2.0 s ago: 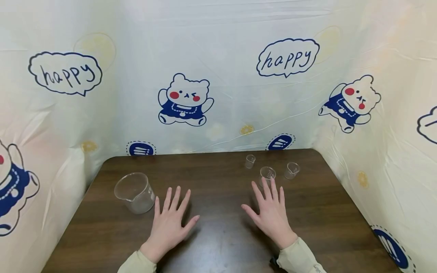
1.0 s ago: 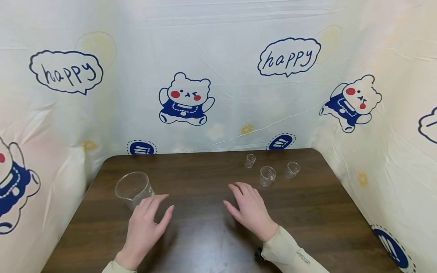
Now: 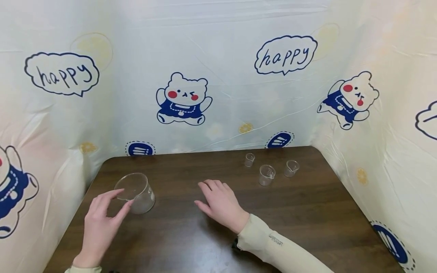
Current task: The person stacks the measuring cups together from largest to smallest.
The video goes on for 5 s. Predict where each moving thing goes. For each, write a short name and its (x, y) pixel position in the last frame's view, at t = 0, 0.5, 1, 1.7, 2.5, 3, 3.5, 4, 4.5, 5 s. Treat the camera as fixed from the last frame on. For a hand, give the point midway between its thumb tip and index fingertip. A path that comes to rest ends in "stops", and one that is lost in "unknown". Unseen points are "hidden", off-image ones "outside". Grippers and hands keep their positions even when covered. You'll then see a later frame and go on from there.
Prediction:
large glass beaker: (135, 193) (135, 193) (135, 193) (136, 194) (139, 194) (145, 194) (157, 195) (173, 197) (189, 200) (203, 201)
left hand: (121, 196) (106, 194) (108, 195) (115, 194) (122, 194) (128, 192) (142, 193) (158, 194) (173, 197) (189, 198)
right hand: (190, 193) (173, 189) (156, 188) (137, 193) (138, 191) (144, 190) (157, 190) (173, 191) (187, 195) (203, 198)

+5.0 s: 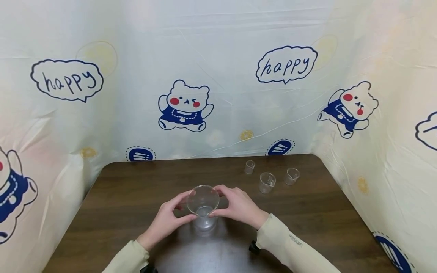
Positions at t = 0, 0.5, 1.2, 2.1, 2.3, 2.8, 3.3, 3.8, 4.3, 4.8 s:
large glass beaker: (203, 208) (215, 212) (220, 221) stops
left hand: (189, 205) (200, 209) (206, 220) (209, 224) (211, 225) stops
right hand: (203, 204) (216, 209) (222, 219) (221, 222) (221, 222) (220, 222) (220, 222) (229, 216) (246, 199) (262, 181)

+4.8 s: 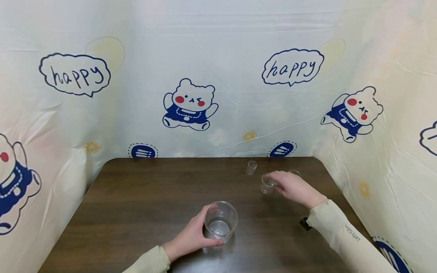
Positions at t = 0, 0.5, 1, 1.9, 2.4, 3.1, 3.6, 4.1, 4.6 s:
medium glass beaker: (268, 184) (268, 184) (268, 184) (270, 185) (272, 189) (265, 194) (260, 195) (257, 197) (255, 197)
right hand: (264, 182) (267, 179) (264, 179) (264, 185) (265, 188) (258, 192) (254, 194) (250, 196) (249, 195)

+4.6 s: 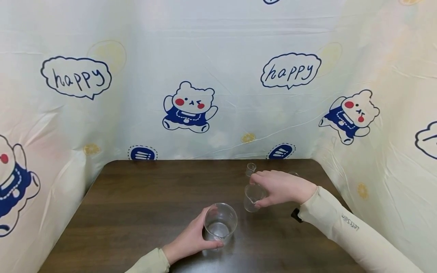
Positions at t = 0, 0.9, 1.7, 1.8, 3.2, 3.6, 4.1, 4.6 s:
medium glass beaker: (254, 198) (241, 202) (228, 211) (227, 212) (219, 221) (219, 223) (218, 225) (217, 227)
right hand: (248, 196) (234, 201) (222, 211) (221, 212) (214, 224) (212, 225) stops

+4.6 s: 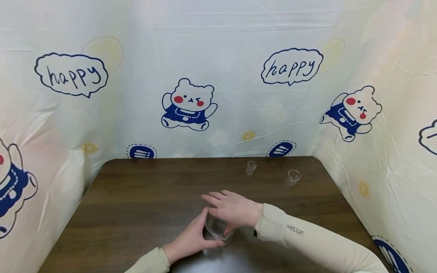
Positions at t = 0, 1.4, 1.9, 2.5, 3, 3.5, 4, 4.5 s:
right hand: (210, 225) (212, 220) (216, 215) (233, 202) (250, 196) (262, 187) (279, 183) (288, 178)

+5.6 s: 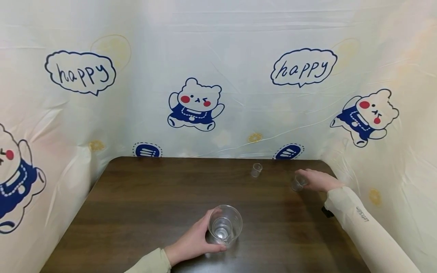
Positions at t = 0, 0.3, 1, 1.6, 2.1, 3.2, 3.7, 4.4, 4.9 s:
small glass beaker: (300, 182) (299, 182) (302, 186) (300, 193) (295, 196) (281, 202) (274, 204) (264, 208) (254, 209)
right hand: (293, 182) (294, 182) (299, 186) (296, 192) (291, 194) (276, 199) (270, 202) (262, 204) (253, 205)

